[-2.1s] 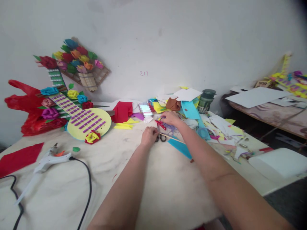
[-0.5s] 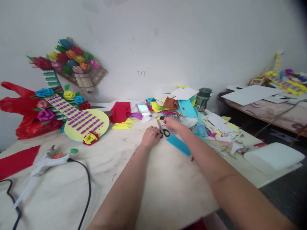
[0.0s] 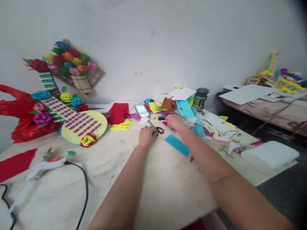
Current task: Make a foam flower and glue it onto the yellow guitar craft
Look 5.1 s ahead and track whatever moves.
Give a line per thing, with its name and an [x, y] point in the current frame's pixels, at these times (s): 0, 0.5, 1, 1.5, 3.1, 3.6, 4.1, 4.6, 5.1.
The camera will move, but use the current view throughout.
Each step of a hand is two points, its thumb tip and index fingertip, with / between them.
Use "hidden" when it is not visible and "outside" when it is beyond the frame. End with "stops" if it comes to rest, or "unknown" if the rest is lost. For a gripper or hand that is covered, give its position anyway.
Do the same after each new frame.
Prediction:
white notched card sheet: [182, 94] [182, 94] [182, 94] [182, 94] hidden hidden [189, 83] [220, 115] [221, 122]
large light blue crepe paper: [187, 111] [187, 111] [187, 111] [187, 111] [187, 111] [187, 111] [187, 111] [187, 111] [182, 103]
left hand: [156, 133]/[156, 135] [155, 133]/[154, 134] [154, 126]/[153, 130] [154, 125]/[153, 128] [156, 125]/[155, 128] [155, 125]/[155, 128] [155, 124]/[154, 128] stops
right hand: [167, 122]/[167, 122] [159, 122]/[157, 121] [158, 118]/[157, 118] [168, 111]/[168, 113] unknown

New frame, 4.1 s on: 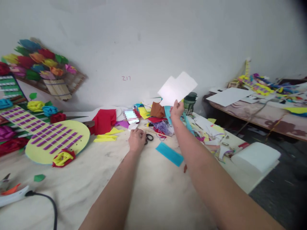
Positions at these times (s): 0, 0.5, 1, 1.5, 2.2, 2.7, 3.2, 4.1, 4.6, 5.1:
yellow crepe paper sheet: [144, 113] [144, 113] [144, 113] [144, 113] [144, 113] [155, 111] [153, 110] [147, 105] [140, 109] [139, 116]
white notched card sheet: [177, 88] [207, 120] [211, 127] stops
large light blue crepe paper: [170, 114] [170, 114] [172, 109] [169, 107] [185, 123] stops
brown crepe paper: [157, 110] [157, 110] [157, 110] [157, 111] hidden hidden hidden hidden [173, 120] [173, 120]
left hand: [145, 132]/[144, 136] [144, 132]/[143, 135] [143, 131]/[143, 137] [145, 132]/[144, 134] [144, 131]/[144, 135] [145, 132]/[144, 135] [143, 131]/[143, 134] [159, 133]/[153, 120] [138, 111]/[132, 106] [130, 116]/[129, 112]
right hand: [177, 101]/[174, 103] [198, 118]/[192, 115] [169, 106]/[172, 104] [161, 111]/[167, 105] [160, 112]/[158, 104] [158, 114]/[160, 112] unknown

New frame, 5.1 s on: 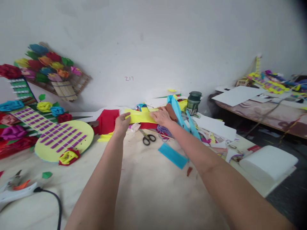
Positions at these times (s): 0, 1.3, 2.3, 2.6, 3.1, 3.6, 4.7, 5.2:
yellow crepe paper sheet: [141, 116] [140, 117] [129, 111] [118, 110] [120, 113] [134, 135] [137, 141] [147, 143]
left hand: [132, 116]/[131, 112] [116, 120]/[112, 114] [99, 116]/[93, 108] [94, 132]/[84, 118] [87, 142]/[77, 129] [97, 153]/[93, 141] [106, 159]/[87, 147] [103, 161]/[86, 147]
right hand: [149, 116]/[148, 115] [164, 116]/[163, 113] [148, 107]/[144, 108] [146, 91]/[138, 92] [147, 91]/[143, 91] [143, 132]/[141, 122] [154, 125]/[156, 118] [179, 120]/[188, 113]

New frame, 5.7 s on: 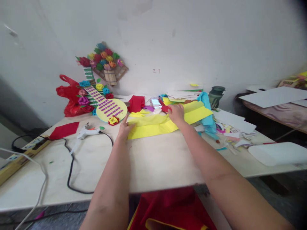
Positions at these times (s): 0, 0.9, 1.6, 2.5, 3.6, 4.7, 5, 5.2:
right hand: [170, 109]/[169, 106] [161, 121]/[160, 113] [165, 121]/[163, 110] [164, 117]/[160, 111] [165, 119]/[159, 114] [173, 114]/[169, 110] [173, 116]/[171, 111] [173, 115]/[171, 111]

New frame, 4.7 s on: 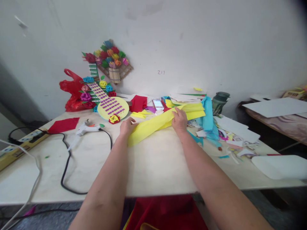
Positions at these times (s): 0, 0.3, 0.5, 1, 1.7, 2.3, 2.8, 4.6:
yellow crepe paper sheet: [166, 119] [164, 120] [164, 121] [161, 122] [160, 122] [159, 123] [160, 124] [161, 126]
left hand: [138, 124]/[135, 123] [136, 124]/[134, 123] [136, 122]/[136, 120] [153, 129]/[153, 121] [152, 128]/[152, 129] [151, 129]/[151, 131] [152, 125]/[153, 122] [159, 128]/[159, 125]
right hand: [175, 117]/[171, 112] [175, 119]/[173, 113] [175, 118]/[173, 114] [170, 121]/[171, 120] [166, 122]/[170, 118] [167, 122]/[171, 117] [168, 120]/[171, 119] [187, 116]/[187, 114]

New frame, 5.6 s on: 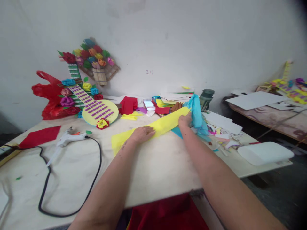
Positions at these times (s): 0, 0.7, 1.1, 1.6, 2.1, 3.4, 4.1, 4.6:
left hand: [155, 132]/[155, 132] [154, 135]/[148, 126] [151, 131]/[149, 126] [135, 128]/[127, 126] [124, 137]/[117, 135] [84, 136]/[87, 133] [131, 134]/[129, 128] [130, 134]/[125, 129]
right hand: [184, 117]/[188, 112] [155, 123]/[161, 116] [153, 126]/[156, 120] [148, 127]/[150, 117] [136, 137]/[137, 127] unknown

